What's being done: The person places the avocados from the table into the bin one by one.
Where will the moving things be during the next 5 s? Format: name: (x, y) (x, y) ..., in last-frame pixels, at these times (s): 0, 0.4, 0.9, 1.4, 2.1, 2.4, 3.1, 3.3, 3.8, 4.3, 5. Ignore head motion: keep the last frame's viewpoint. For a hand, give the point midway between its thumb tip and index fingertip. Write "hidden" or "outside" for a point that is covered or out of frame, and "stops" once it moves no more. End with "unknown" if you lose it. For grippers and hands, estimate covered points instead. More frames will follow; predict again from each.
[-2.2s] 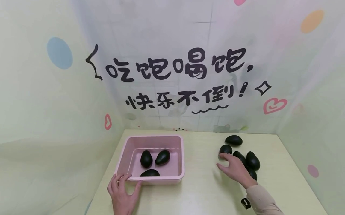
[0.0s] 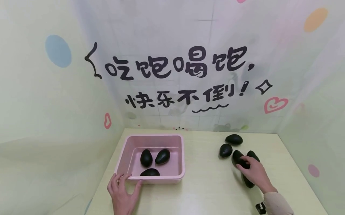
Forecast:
dark green avocado: (249, 180) (249, 180) (250, 176) (250, 176) (249, 173) (249, 172) (248, 169) (246, 168) (244, 165) (241, 164) (236, 161)
right hand: (234, 161) (238, 163) (241, 168) (241, 170) (240, 167) (240, 166) (238, 163) (236, 162) (233, 159) (230, 158) (225, 155)

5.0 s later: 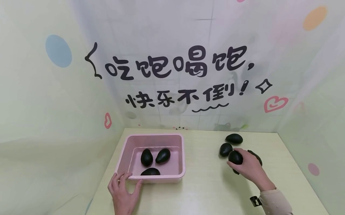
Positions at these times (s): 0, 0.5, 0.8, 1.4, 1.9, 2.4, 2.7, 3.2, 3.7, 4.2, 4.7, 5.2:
dark green avocado: (236, 160) (233, 159) (231, 158) (228, 157) (223, 155) (220, 152) (215, 150) (209, 149) (203, 149) (198, 149) (193, 149) (186, 149)
right hand: (226, 155) (222, 154) (221, 154) (218, 152) (213, 150) (210, 148) (205, 147) (199, 145) (192, 146) (187, 145) (183, 146) (175, 148)

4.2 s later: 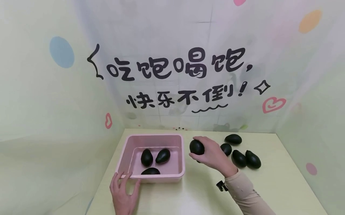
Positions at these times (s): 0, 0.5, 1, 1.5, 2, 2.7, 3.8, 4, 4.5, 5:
dark green avocado: (197, 149) (192, 148) (186, 149) (180, 149) (173, 150) (167, 168) stops
right hand: (187, 145) (182, 145) (175, 147) (170, 148) (163, 150) (167, 148) (189, 148) (191, 148) (199, 147) (206, 148)

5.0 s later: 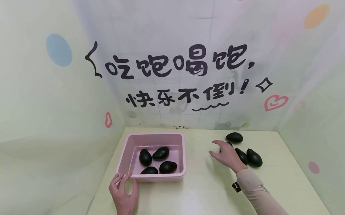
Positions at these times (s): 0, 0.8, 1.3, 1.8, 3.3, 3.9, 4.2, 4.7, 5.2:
dark green avocado: (229, 145) (229, 145) (229, 145) (226, 149) stops
right hand: (207, 146) (211, 147) (214, 147) (218, 145) stops

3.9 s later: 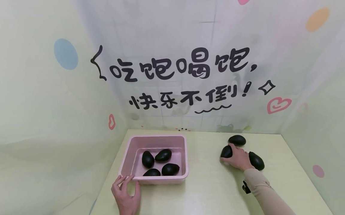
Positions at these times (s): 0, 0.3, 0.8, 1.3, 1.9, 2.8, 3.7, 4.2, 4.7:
dark green avocado: (227, 153) (227, 153) (227, 152) (227, 151) (223, 150) (219, 148) (214, 149) (212, 149) (210, 149)
right hand: (220, 150) (220, 150) (220, 150) (220, 149) (216, 148) (211, 147) (206, 148) (204, 148) (202, 148)

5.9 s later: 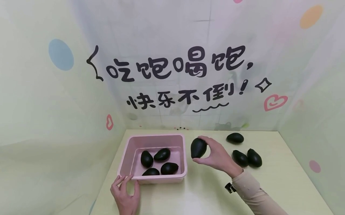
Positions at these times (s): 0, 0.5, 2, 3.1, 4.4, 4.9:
dark green avocado: (198, 148) (197, 148) (185, 151) (178, 152) (175, 156) (175, 156)
right hand: (191, 148) (189, 149) (177, 152) (170, 153) (181, 150) (187, 148)

